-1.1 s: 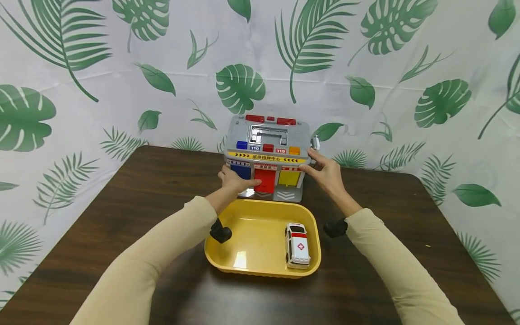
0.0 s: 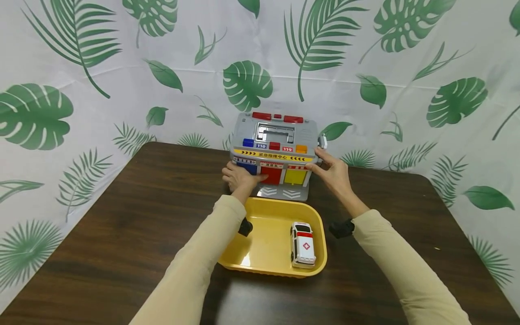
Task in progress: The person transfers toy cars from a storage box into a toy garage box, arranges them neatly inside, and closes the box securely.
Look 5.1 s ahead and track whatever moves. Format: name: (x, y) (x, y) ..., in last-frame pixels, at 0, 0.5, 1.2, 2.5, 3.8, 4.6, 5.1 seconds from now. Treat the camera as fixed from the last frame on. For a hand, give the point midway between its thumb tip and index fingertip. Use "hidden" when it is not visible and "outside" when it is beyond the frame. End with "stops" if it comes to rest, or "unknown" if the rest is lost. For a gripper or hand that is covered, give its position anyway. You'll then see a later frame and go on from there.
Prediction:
left hand: (250, 169) (250, 168) (249, 168) (285, 152) (298, 155) (304, 156) (303, 156)

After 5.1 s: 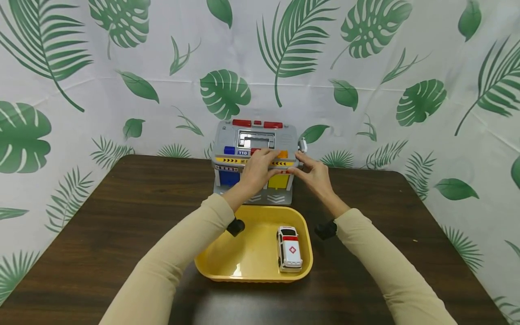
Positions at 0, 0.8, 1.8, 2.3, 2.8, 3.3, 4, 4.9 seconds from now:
white toy ambulance: (289, 248) (289, 248) (289, 248) (289, 248) (289, 248) (289, 247) (291, 247) (266, 222)
left hand: (283, 161) (282, 159) (273, 187) (283, 228) (288, 238) (291, 244) (293, 242) (266, 213)

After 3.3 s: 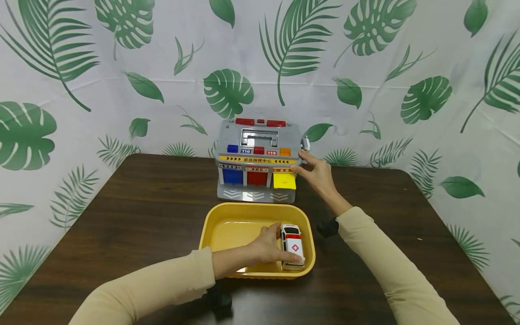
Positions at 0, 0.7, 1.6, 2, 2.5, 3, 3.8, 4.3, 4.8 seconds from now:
white toy ambulance: (292, 246) (294, 247) (269, 221) (255, 192) (255, 188) (259, 187) (264, 190) (266, 190) (270, 191)
left hand: (294, 243) (296, 241) (270, 213) (256, 185) (256, 180) (259, 180) (264, 183) (267, 182) (272, 182)

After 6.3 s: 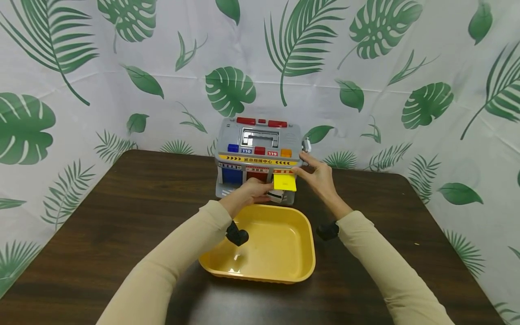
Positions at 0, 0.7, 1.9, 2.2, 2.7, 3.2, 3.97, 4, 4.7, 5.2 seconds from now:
left hand: (276, 186) (274, 187) (273, 186) (272, 184) (271, 180) (259, 174) stops

